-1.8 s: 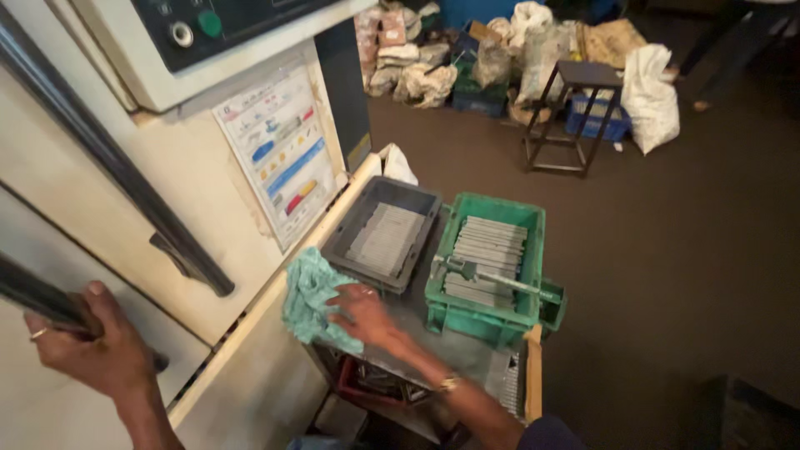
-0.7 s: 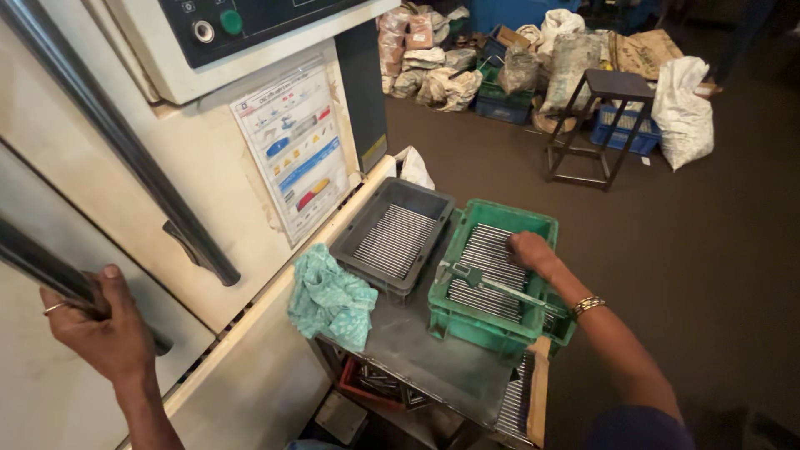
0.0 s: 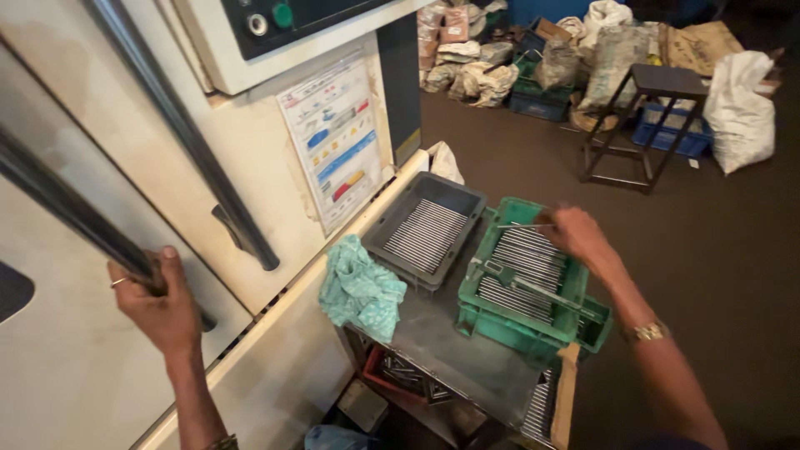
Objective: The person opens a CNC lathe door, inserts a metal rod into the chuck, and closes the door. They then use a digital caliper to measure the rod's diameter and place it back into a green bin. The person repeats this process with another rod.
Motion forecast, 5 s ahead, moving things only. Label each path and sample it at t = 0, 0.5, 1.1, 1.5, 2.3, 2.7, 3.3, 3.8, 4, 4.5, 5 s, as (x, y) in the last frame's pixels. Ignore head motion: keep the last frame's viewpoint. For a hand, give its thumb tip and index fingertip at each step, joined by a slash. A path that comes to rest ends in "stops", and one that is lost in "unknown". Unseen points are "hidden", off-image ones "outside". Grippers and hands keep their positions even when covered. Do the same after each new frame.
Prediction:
thin steel rod: (525, 225) (459, 256) (399, 241) (290, 148) (217, 194) (248, 181) (419, 314) (423, 322) (425, 321) (429, 313) (432, 311)
left hand: (169, 251)/(160, 268) (173, 247)/(160, 260) (184, 244)/(168, 253) (185, 242)/(176, 256) (185, 242)/(174, 257) (179, 245)/(168, 255) (182, 245)/(167, 257) stops
right hand: (543, 229)/(538, 220) (460, 253)/(459, 227) (406, 220)/(403, 248) (330, 134)/(288, 148) (233, 145)/(216, 190) (281, 150)/(246, 173) (415, 318)/(411, 310) (427, 333)/(420, 322) (428, 332)/(422, 322) (425, 330)/(423, 314) (423, 322)/(423, 309)

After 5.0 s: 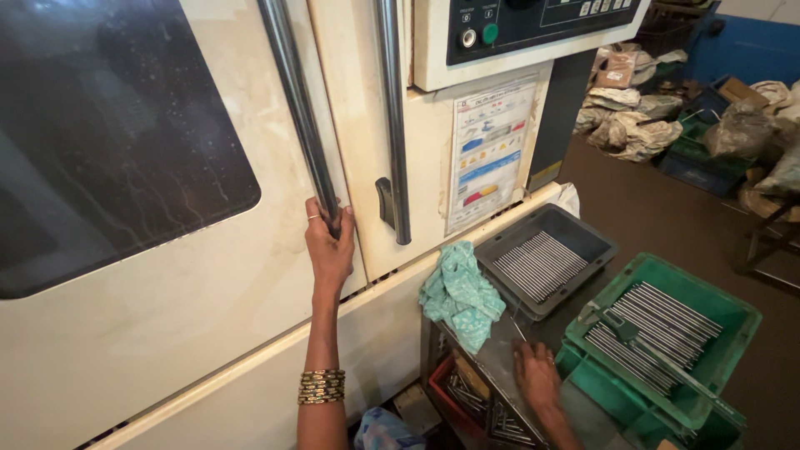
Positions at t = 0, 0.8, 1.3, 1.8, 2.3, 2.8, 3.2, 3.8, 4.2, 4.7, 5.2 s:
thin steel rod: (525, 341) (527, 354) (534, 357) (527, 359) (534, 321) (538, 268) (530, 278) stops
cream sliding lathe door with window and bar handle: (171, 200) (171, 200) (171, 200) (171, 200) (171, 200) (171, 200) (171, 200) (171, 200) (171, 166) (143, 163) (61, 228)
left hand: (348, 207)/(336, 207) (348, 208)/(335, 210) (348, 207)/(335, 213) (346, 210)/(327, 211) (339, 211)/(324, 211) (340, 209)/(324, 212) (344, 210)/(327, 208) (345, 194)/(333, 211) (343, 192)/(340, 205) (293, 212)/(290, 232) (152, 236)/(145, 259)
right hand: (513, 348)/(516, 336) (521, 362)/(529, 354) (538, 348)/(536, 329) (515, 356)/(528, 366) (527, 311)/(523, 325) (532, 249)/(532, 247) (522, 254)/(524, 258) (523, 254)/(530, 259) (525, 255)/(527, 259) (525, 254)/(533, 258) (526, 256)/(525, 259)

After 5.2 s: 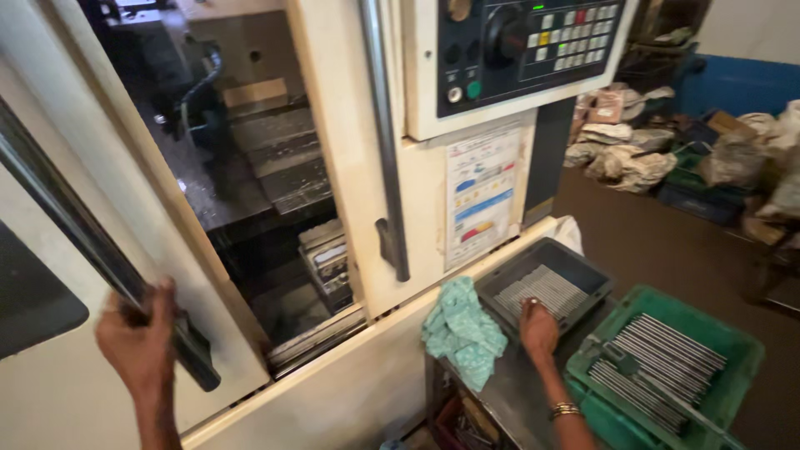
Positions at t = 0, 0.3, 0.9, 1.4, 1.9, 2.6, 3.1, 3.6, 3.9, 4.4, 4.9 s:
thin steel rod: (529, 309) (531, 303) (203, 234) (162, 205) (176, 200) (158, 197) (143, 201) stops
thin steel rod: hidden hidden (137, 198) (137, 199) (182, 223) (180, 234) (181, 223) (186, 222) (184, 221) (222, 263) (485, 170)
cream sliding lathe door with window and bar handle: (88, 275) outside outside outside outside outside outside outside outside outside outside
left hand: (165, 280)/(157, 301) (22, 250)/(34, 301) outside outside outside outside outside outside outside outside outside
right hand: (524, 290)/(525, 293) (531, 298)/(518, 301) (180, 221)/(173, 223) (140, 164)/(133, 179) (197, 166)/(164, 190) (171, 167)/(166, 178) (139, 183)/(149, 184) (134, 185)/(149, 189) (129, 182)/(145, 185) (164, 277)/(168, 267) (437, 145)/(450, 130)

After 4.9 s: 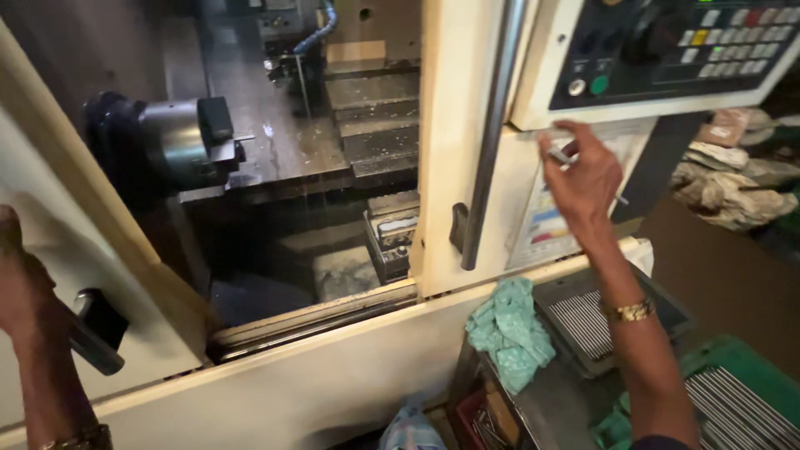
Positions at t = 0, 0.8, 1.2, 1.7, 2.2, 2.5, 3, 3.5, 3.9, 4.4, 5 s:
teal cloth rag: (509, 333) (509, 333) (509, 333) (509, 333) (509, 333) (509, 333) (509, 333) (509, 333) (509, 333) (509, 333) (455, 379)
thin steel rod: (588, 175) (560, 206) (496, 346) (497, 363) (523, 317) (513, 302) (535, 303) (548, 340) (521, 340) (463, 359) hidden
cream sliding lathe door with window and bar handle: (62, 275) (146, 210) (207, 194) (261, 180) (266, 190) stops
left hand: (8, 220)/(32, 253) (232, 196)/(226, 222) (339, 212)/(331, 238) (417, 201)/(406, 218) (417, 196)/(412, 205) (415, 197)/(409, 208) (415, 197)/(409, 208) (417, 198)/(409, 205) (420, 251)/(389, 228) (447, 383)/(446, 385) (440, 406)/(437, 398)
right hand: (540, 139)/(559, 125) (524, 199)/(541, 171) (467, 338)/(470, 329) (479, 353)/(475, 344) (502, 311)/(500, 303) (532, 295)/(524, 290) (549, 295)/(541, 289) (553, 336)/(553, 329) (536, 333)/(532, 326) (492, 328)/(483, 326) (467, 374)/(461, 363)

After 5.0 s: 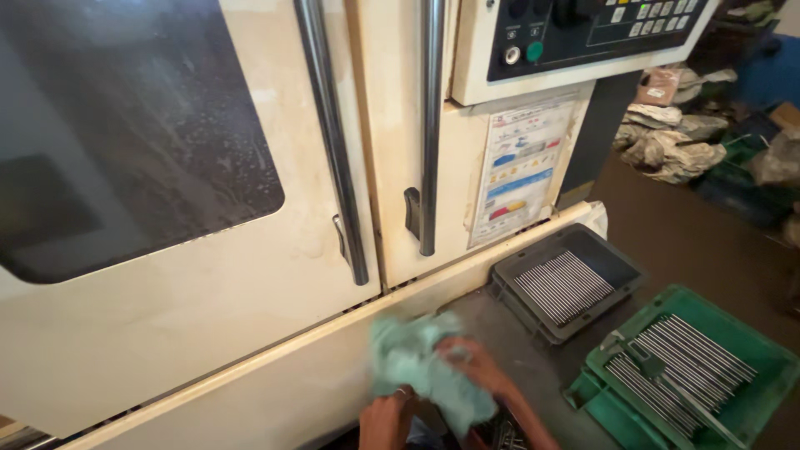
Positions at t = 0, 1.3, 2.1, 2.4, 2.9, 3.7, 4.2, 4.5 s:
teal cloth rag: (425, 369) (392, 442) (390, 393) (452, 325) (486, 313) (475, 312) stops
thin steel rod: hidden (376, 380) (410, 405) (422, 414) (415, 408) (432, 393) (430, 367) (412, 361)
green digital caliper: (674, 382) (674, 382) (674, 382) (674, 382) (674, 382) (672, 392) (568, 338) (489, 384)
left hand: (417, 394)/(414, 387) (379, 381)/(387, 390) (419, 418)/(412, 408) (424, 423)/(418, 415) (419, 417)/(416, 403) (437, 402)/(441, 390) (434, 362)/(444, 357) (416, 366)/(430, 363)
right hand: (440, 358)/(434, 348) (414, 436)/(396, 404) (429, 400)/(422, 373) (503, 311)/(494, 299) (472, 335)/(483, 311) (629, 360)/(653, 349) (541, 345)/(556, 302) (471, 409)/(464, 352)

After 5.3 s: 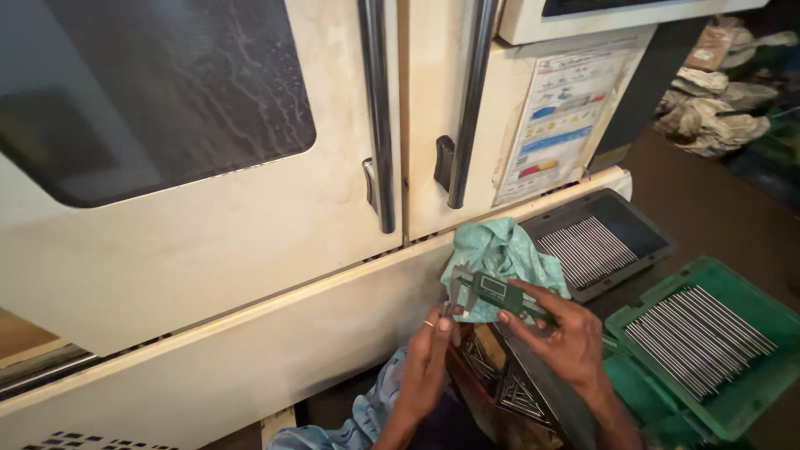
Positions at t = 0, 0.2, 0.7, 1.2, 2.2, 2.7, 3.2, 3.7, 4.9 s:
thin steel rod: (446, 312) (447, 312) (444, 322) (439, 328) (442, 340) (438, 336) (435, 335) (434, 342) (433, 343)
green digital caliper: (519, 304) (518, 303) (503, 309) (504, 309) (505, 315) (501, 313) (494, 311) stops
left hand: (440, 320)/(458, 325) (437, 318)/(460, 318) (432, 323)/(455, 323) (430, 328)/(451, 321) (435, 339)/(455, 328) (428, 334)/(446, 329) (428, 334)/(446, 329) stops
right hand: (504, 315)/(513, 281) (504, 317)/(510, 276) (503, 325)/(499, 284) (501, 324)/(502, 285) (493, 331)/(503, 288) (501, 332)/(498, 288) stops

